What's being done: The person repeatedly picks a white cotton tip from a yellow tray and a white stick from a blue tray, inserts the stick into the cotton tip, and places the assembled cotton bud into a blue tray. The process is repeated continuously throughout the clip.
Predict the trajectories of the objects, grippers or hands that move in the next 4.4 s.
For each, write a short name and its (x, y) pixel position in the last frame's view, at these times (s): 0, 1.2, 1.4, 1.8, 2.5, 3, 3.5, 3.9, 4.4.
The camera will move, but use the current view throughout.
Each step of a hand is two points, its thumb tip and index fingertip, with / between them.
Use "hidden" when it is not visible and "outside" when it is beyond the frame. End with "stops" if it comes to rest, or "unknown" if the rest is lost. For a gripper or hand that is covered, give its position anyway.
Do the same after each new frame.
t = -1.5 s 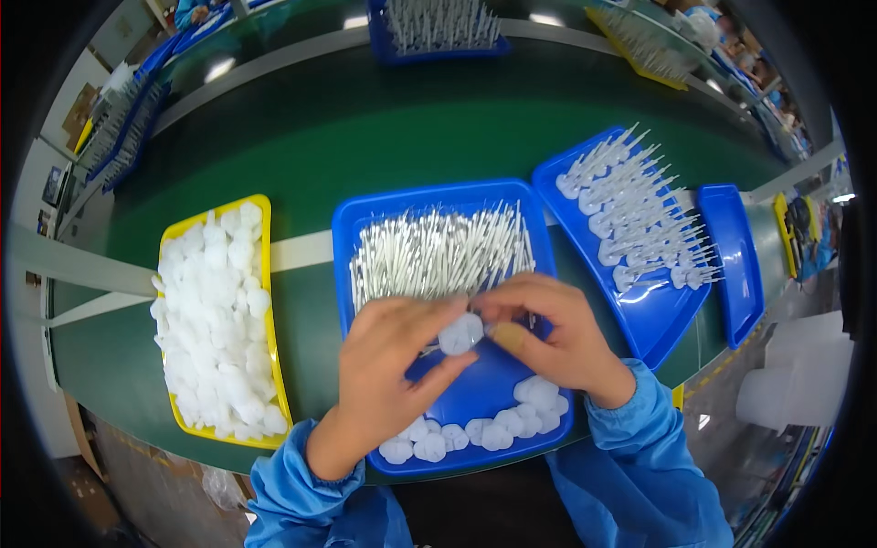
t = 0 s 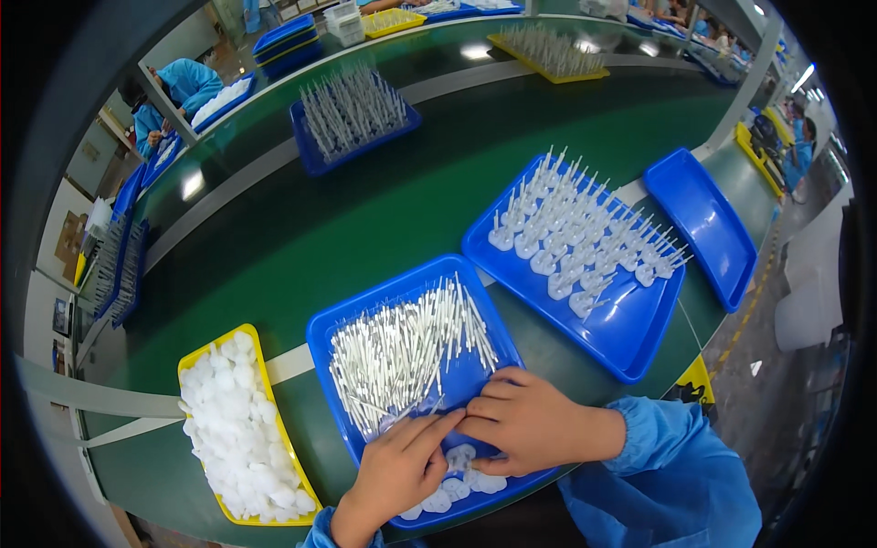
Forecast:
white plastic disc with sticks: (459, 456) (453, 418) (452, 422) (614, 322) (660, 287) stops
white plastic disc: hidden hidden hidden hidden hidden hidden (503, 414) (406, 369) (400, 365)
thin white stick: hidden hidden hidden hidden hidden hidden (488, 367) (435, 373) (439, 375)
left hand: (439, 447)/(458, 412) (439, 430)/(441, 410) (437, 427)/(436, 412) (444, 448)/(438, 425) (416, 421)/(420, 406) (507, 457)/(505, 419) (485, 427)/(490, 404) (409, 381)/(406, 352) (398, 376)/(394, 345)
right hand: (479, 454)/(470, 431) (477, 417)/(468, 408) (476, 416)/(465, 410) (621, 342)/(626, 336) (635, 346)/(639, 343) (475, 375)/(460, 367) (485, 375)/(484, 364) (438, 381)/(427, 372) (445, 383)/(432, 370)

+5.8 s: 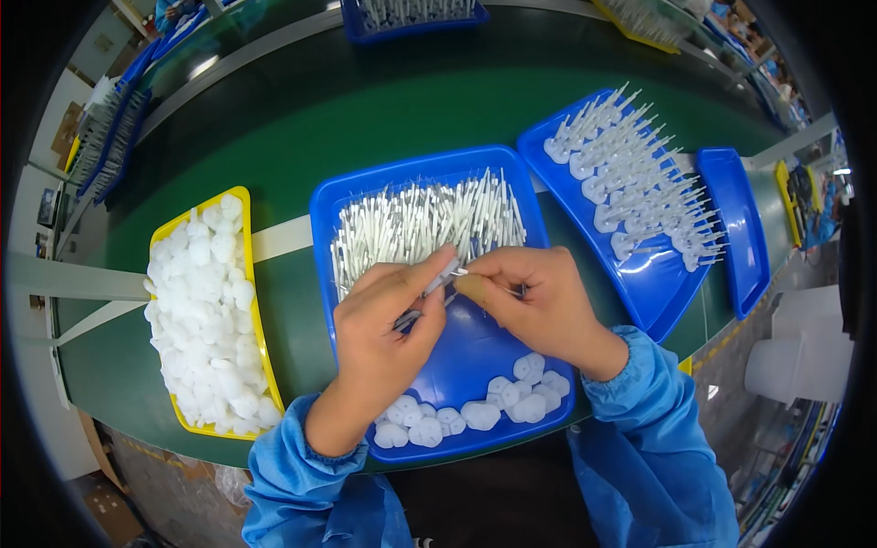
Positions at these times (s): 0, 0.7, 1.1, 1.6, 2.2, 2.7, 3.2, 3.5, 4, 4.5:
white plastic disc: (441, 277) (444, 281) (447, 285) (450, 285) (401, 259) (405, 261) (416, 266) (422, 268) (440, 278) (441, 287)
thin white stick: (482, 278) (465, 276) (454, 280) (438, 285) (418, 292) (426, 317) (446, 314) (447, 309) (465, 319) (466, 308)
thin white stick: hidden hidden hidden hidden hidden (478, 290) (477, 289) (465, 288) (468, 278) (457, 280)
left hand: (434, 295)/(446, 246) (445, 308)/(447, 254) (456, 310)/(442, 254) (452, 313)/(445, 249) (408, 281)/(396, 221) (409, 269)/(403, 232) (420, 282)/(420, 242) (419, 285)/(425, 246) (430, 293)/(440, 255) (436, 306)/(442, 266)
right hand: (463, 287)/(462, 280) (471, 288)/(471, 272) (489, 298)/(467, 265) (498, 307)/(468, 290) (495, 312)/(475, 300) (485, 294)/(474, 277) (470, 296)/(457, 276) (470, 301)/(456, 280) (468, 291)/(466, 279) (461, 293)/(465, 281)

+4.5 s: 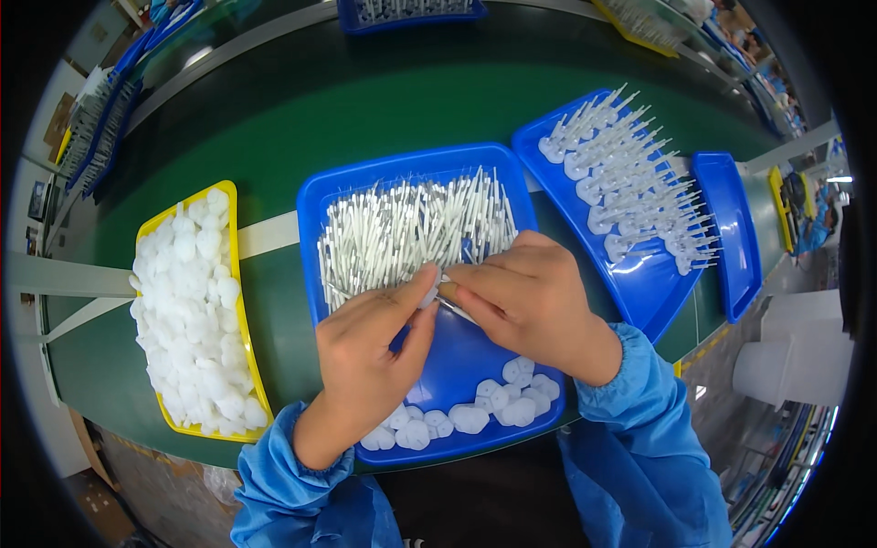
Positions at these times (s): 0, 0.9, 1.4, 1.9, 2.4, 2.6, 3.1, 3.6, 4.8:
white plastic disc: (432, 288) (433, 287) (399, 264) (351, 255) (403, 268) (400, 262) (403, 269) (414, 270) (417, 285)
thin white stick: (458, 310) (424, 304) (404, 300) (402, 307) (401, 314) (409, 317) (432, 315) (444, 321) hidden
thin white stick: (448, 281) (433, 297) (424, 306) (429, 306) (433, 306) (432, 313) (438, 304) (450, 316) hidden
thin white stick: hidden hidden hidden (415, 312) (460, 280) (462, 281) (448, 279) (443, 274) hidden
left hand: (426, 307)/(433, 265) (448, 318)/(426, 249) (377, 276)/(401, 254) (331, 259)/(343, 219) (410, 293)/(404, 228) (401, 290)/(398, 229) (393, 293)/(401, 246) (404, 296)/(414, 249) (434, 309)/(418, 251)
right hand: (453, 294)/(457, 281) (480, 296)/(452, 275) (496, 331)/(474, 321) (437, 314)/(428, 304) (457, 291)/(441, 267) (454, 293)/(441, 270) (449, 293)/(443, 274) (443, 291)/(445, 279) (464, 305)/(438, 278)

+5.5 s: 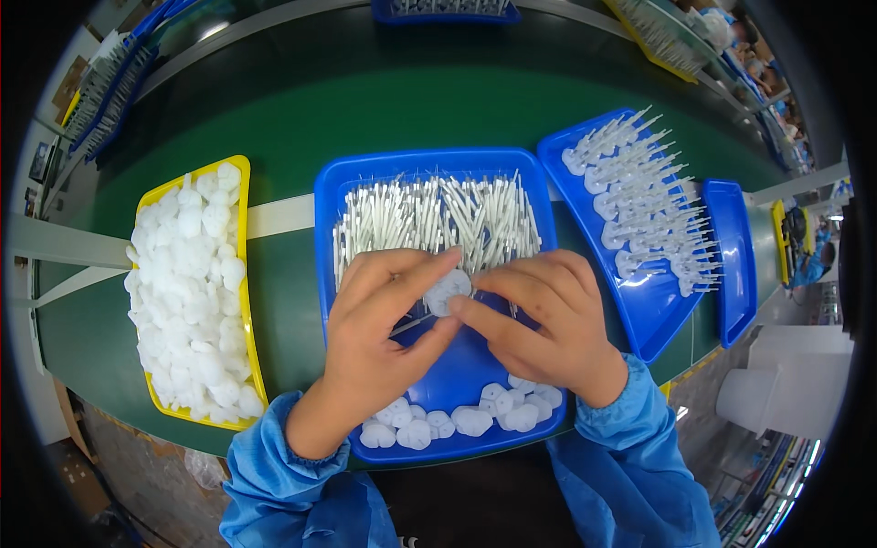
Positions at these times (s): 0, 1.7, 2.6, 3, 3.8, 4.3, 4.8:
white plastic disc: (448, 292) (477, 341) hidden hidden hidden hidden hidden
white plastic disc: hidden hidden hidden (393, 396) (433, 285) stops
thin white stick: hidden hidden (518, 299) (495, 314) (462, 288) (472, 305) (459, 297)
left hand: (447, 319)/(454, 255) (452, 345)/(469, 326) (424, 446)/(431, 394) (427, 442)/(429, 395) (434, 316)/(424, 259) (427, 300)/(429, 255) (432, 308)/(434, 269)
right hand: (494, 320)/(462, 302) (498, 354)/(496, 341) (607, 338)/(618, 324) (516, 321)/(503, 301) (478, 299)/(474, 276) (469, 312)/(459, 293) (474, 307)/(467, 286)

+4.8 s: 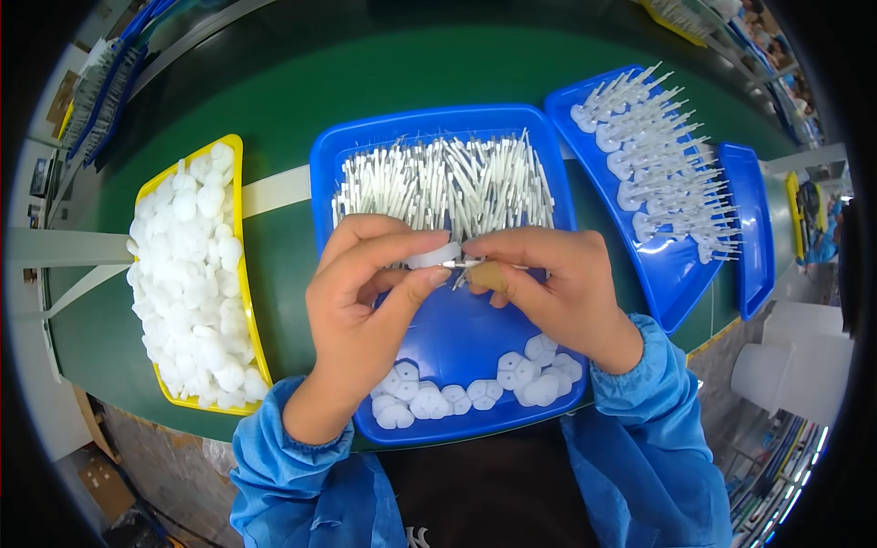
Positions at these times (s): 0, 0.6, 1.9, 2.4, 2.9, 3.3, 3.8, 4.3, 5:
white plastic disc: (433, 255) (431, 253) (433, 251) (443, 257) (444, 264) (442, 267) (456, 279) (470, 288) (473, 296)
thin white stick: (467, 263) (474, 261) (475, 263) (470, 262) (465, 260) (467, 259) (469, 311) (478, 321) (483, 327)
left hand: (438, 276)/(437, 234) (435, 273)/(435, 227) (424, 269)/(437, 227) (437, 278)/(449, 228) (433, 283)/(449, 234) (439, 287)/(447, 236) (436, 301)/(444, 284) (443, 304)/(448, 295) (454, 310)/(457, 306)
right hand: (483, 273)/(476, 252) (488, 274)/(481, 250) (481, 283)/(484, 265) (469, 283)/(477, 273) (480, 278)/(485, 266) (474, 281)/(476, 259) (490, 310)/(470, 275) (506, 318)/(490, 280) (517, 332)/(489, 314)

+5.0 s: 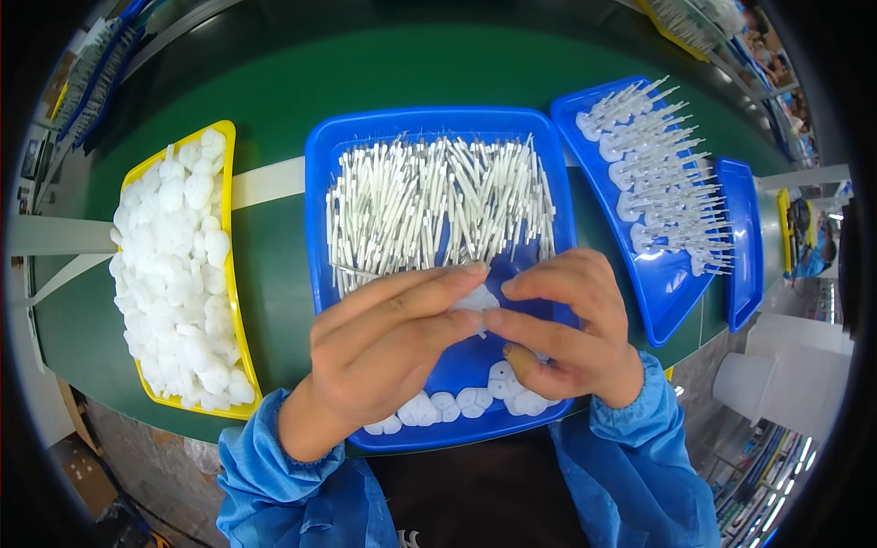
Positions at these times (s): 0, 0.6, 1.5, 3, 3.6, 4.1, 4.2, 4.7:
white plastic disc: (474, 303) (422, 256) (388, 264) (458, 287) (351, 232) (419, 253) (417, 251) (417, 243)
thin white stick: (482, 334) (458, 318) (451, 298) (484, 282) (385, 304) (435, 326) (432, 324) (449, 306)
thin white stick: hidden hidden hidden hidden hidden (480, 276) (481, 281) (466, 264)
left hand: (452, 316)/(458, 314) (412, 275)/(415, 239) (398, 279)/(372, 253) (446, 313)/(446, 290) (356, 241)/(351, 189) (414, 276)/(413, 231) (413, 274)/(410, 231) (411, 268)/(414, 223)
right hand: (515, 339)/(491, 322) (507, 315)/(488, 299) (485, 341)/(484, 292) (495, 292)/(485, 251) (441, 325)/(424, 312) (470, 289)/(464, 264) stops

